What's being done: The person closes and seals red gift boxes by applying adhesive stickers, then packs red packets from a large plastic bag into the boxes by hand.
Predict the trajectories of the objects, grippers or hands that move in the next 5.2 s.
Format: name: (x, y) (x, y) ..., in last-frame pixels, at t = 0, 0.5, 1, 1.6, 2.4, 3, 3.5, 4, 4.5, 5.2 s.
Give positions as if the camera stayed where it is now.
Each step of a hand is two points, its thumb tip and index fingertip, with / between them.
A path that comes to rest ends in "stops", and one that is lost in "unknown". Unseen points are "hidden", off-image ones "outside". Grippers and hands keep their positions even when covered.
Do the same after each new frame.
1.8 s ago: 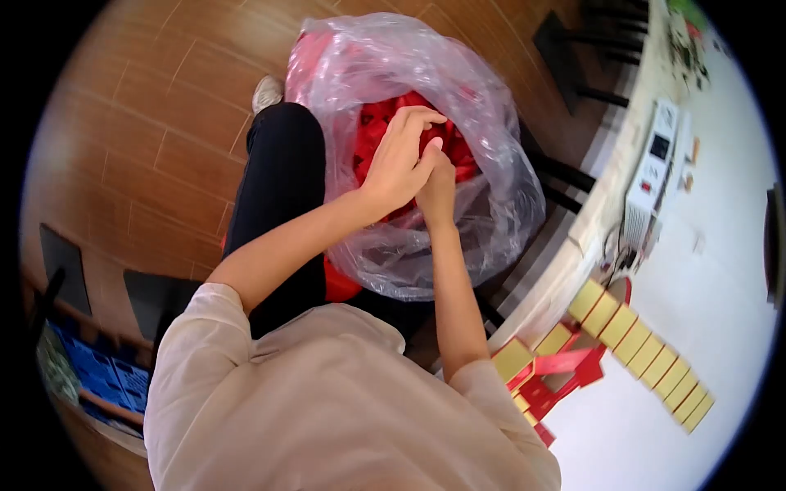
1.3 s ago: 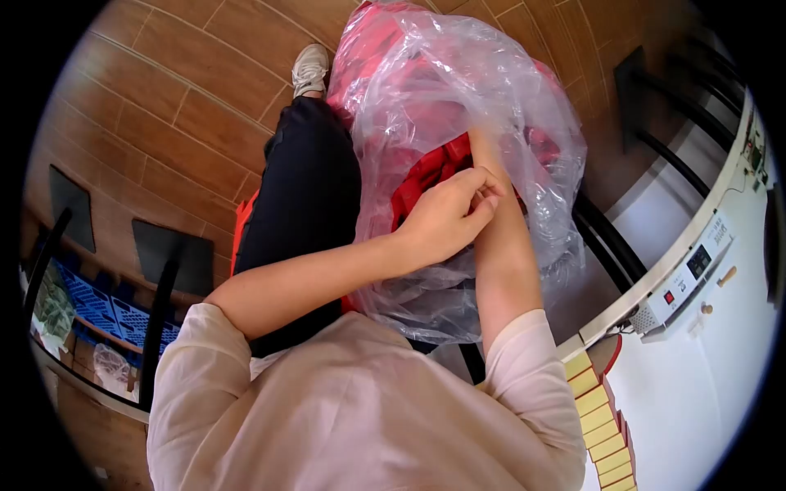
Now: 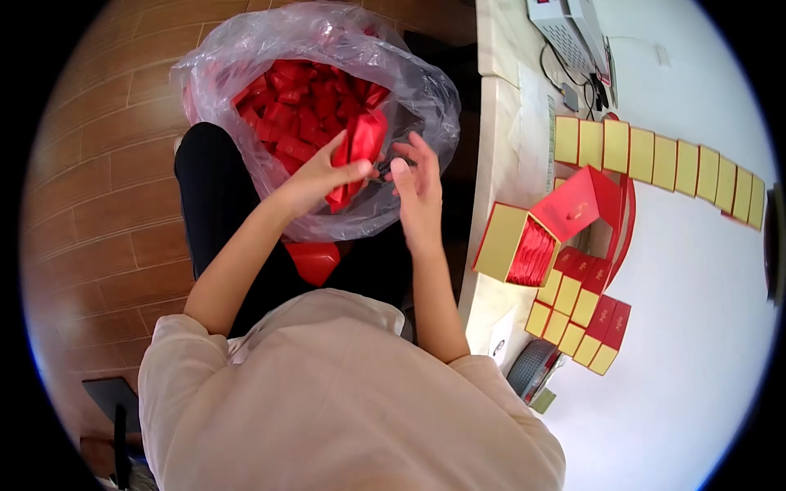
red and gold gift box: (528, 243) (528, 243) (528, 243) (528, 243) (528, 251) (519, 242) (519, 241) (519, 247) (517, 240) (535, 258)
bunch of red packets: (357, 157) (399, 268) (382, 283) (446, 261) (598, 310) (573, 284) (567, 279) (550, 272) stops
left hand: (367, 164)/(359, 132) (367, 200)/(387, 219) (378, 224)/(384, 253) (451, 247)/(444, 181) (568, 274)/(574, 266) (552, 262)/(551, 259) (554, 254)/(560, 251) (580, 242)/(583, 236) (536, 282)/(554, 253) (549, 273)/(555, 257)
right hand: (384, 167)/(408, 137) (453, 258)/(448, 220) (404, 252)/(401, 224) (447, 277)/(421, 272) (588, 290)/(610, 295) (562, 268)/(578, 256) (565, 252)/(569, 248) (563, 234)/(576, 231) (565, 238)/(553, 237) (516, 324)/(517, 324)

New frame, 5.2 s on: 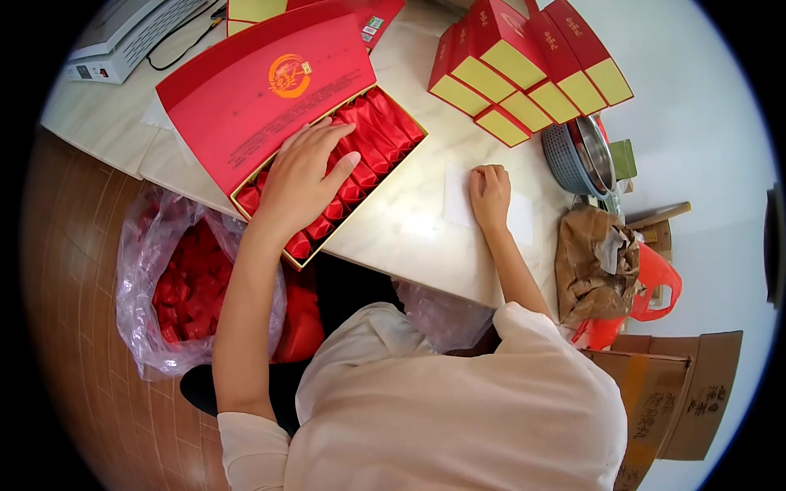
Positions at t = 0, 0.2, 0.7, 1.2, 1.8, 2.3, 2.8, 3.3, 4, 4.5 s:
translucent paper sheet with red logo: (489, 206) (488, 206) (492, 207) (488, 214) (483, 222) (468, 248) (469, 250) (412, 158) (333, 165) (342, 166)
right hand: (476, 175)/(476, 173) (477, 175)/(480, 171) (480, 173)/(482, 168) (445, 177)/(450, 175) (433, 254)/(453, 218) (441, 292)/(451, 274) (458, 275)/(462, 268) (356, 194)/(362, 190) (297, 260)/(279, 230) (379, 175)/(365, 152)

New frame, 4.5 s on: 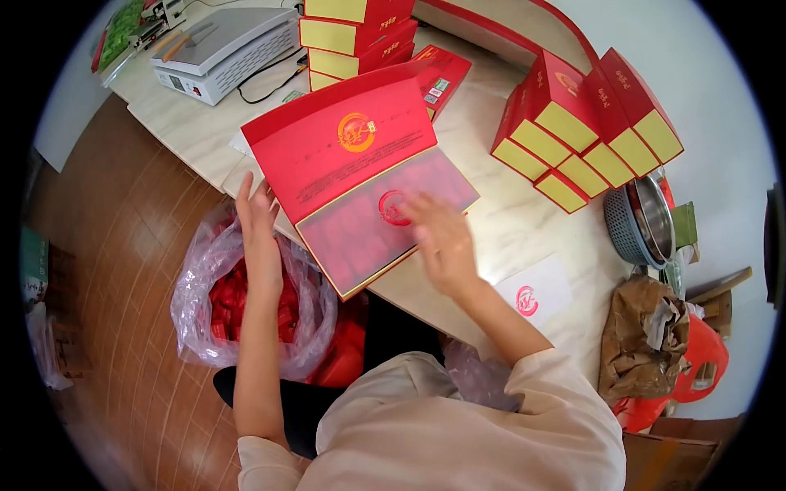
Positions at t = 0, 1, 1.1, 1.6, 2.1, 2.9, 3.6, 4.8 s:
sheet of QR code stickers: hidden (283, 155) (283, 155) (280, 157) (208, 189) (277, 149) (265, 132) (294, 189)
left hand: (256, 191)/(253, 172) (404, 264)/(406, 205) (369, 236)/(362, 197) (274, 176)/(225, 171) (199, 221)/(200, 224) (263, 166)/(233, 148) (246, 158)/(215, 157) (259, 145)/(246, 131)
right hand: (419, 228)/(409, 206) (349, 116)/(356, 101) (320, 146)/(327, 118) (324, 150)/(345, 126) (320, 139)/(337, 116) (299, 119)/(301, 95) (291, 113)/(293, 82) (278, 154)/(277, 145)

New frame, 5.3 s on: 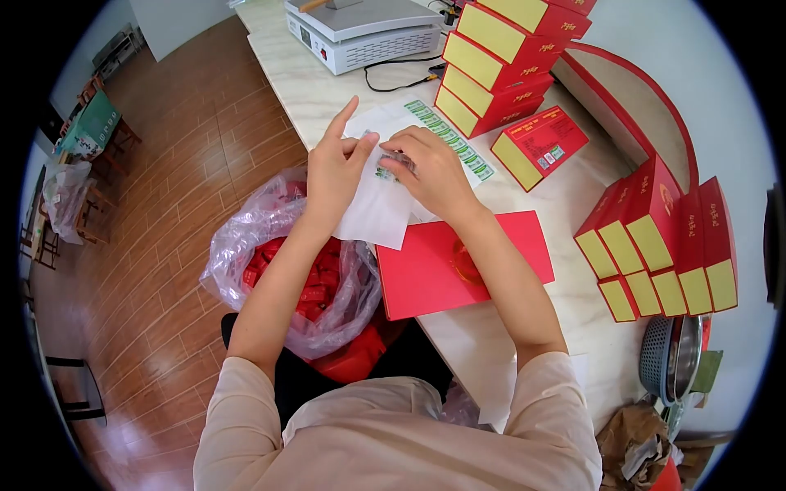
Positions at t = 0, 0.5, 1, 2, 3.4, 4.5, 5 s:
red and gold gift box: (464, 264) (464, 264) (464, 264) (451, 271) (442, 268) stops
sheet of QR code stickers: (378, 194) (377, 191) (409, 157) (404, 192) stops
white QR code sticker: hidden (393, 156) (430, 114) (407, 225) (391, 258) stops
left hand: (376, 140)/(356, 106) (371, 133)/(353, 96) (394, 142)/(385, 109) (382, 255)/(385, 235) (373, 264)/(382, 247) (386, 268)/(386, 248) (392, 245)/(402, 247)
right hand: (385, 164)/(393, 154) (388, 158)/(391, 152) (441, 112)/(444, 111) (421, 219)/(422, 196) (405, 258)/(400, 228) (407, 249)/(402, 222) (429, 234)/(423, 218)

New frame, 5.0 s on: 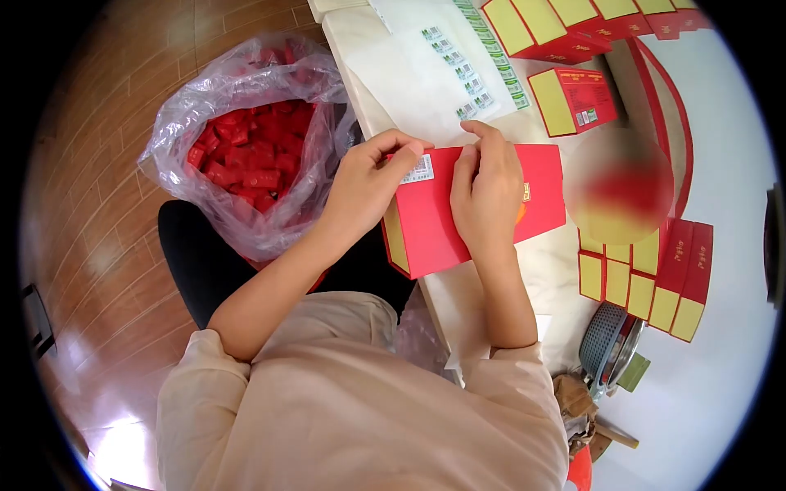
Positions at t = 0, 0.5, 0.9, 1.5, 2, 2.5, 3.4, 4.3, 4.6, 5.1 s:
red and gold gift box: (474, 206) (485, 219) (601, 280) (502, 246) (524, 240) (524, 240) (524, 240) (524, 240) (524, 240) (513, 228)
green label sticker: hidden hidden hidden (553, 121) (516, 93) (519, 94) (506, 224) (497, 260) (504, 258) (493, 256)
left hand: (417, 150)/(424, 155) (403, 166)/(405, 153) (458, 253)/(477, 166) (461, 261)/(481, 233) (478, 130)/(490, 115) unknown
right hand: (467, 151)/(468, 129) (407, 268)/(437, 223) (544, 304)/(629, 305) (577, 185)/(596, 173) (508, 105)/(517, 102) (515, 103)/(521, 98) (506, 227)/(529, 221) (499, 267)/(512, 252) (512, 258)/(519, 255) (503, 249)/(504, 252)

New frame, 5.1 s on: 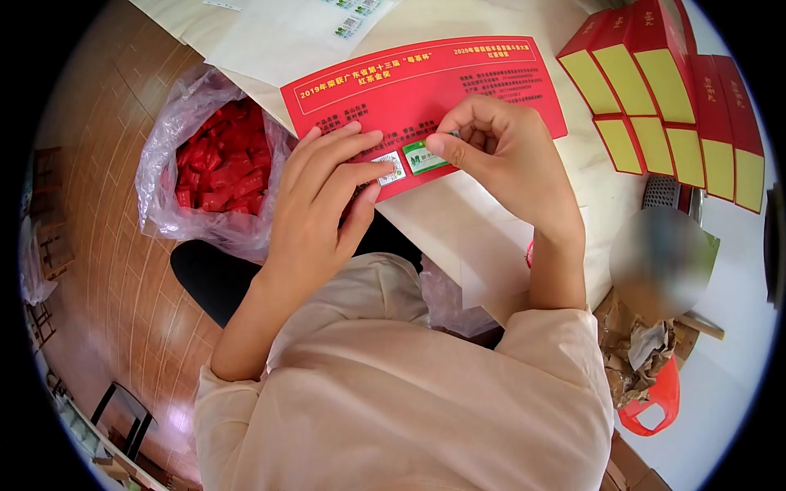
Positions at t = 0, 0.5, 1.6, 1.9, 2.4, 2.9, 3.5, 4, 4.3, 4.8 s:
red and gold gift box: (425, 108) (425, 107) (419, 111) (432, 107) (468, 135) outside outside stops
green label sticker: (426, 156) (425, 157) (438, 148) (441, 147) (500, 175) outside outside stops
red and gold gift box: (663, 61) (663, 61) (663, 61) (663, 61) (663, 61) (663, 61) (670, 63) (649, 51) (640, 43) (395, 113)
left hand: (365, 184)/(382, 167) (369, 186)/(382, 168) (458, 226)/(491, 163) (386, 203)/(416, 128) (383, 208)/(378, 144) (377, 121)/(375, 74) (377, 123)/(381, 75) (371, 116)/(369, 69) (346, 103)/(338, 58) (249, 88)/(259, 52)
right hand: (431, 141)/(442, 144) (433, 143)/(444, 146) (516, 57)/(510, 76) (576, 98)/(566, 101) (497, 196)/(496, 159) (632, 3)/outside unknown

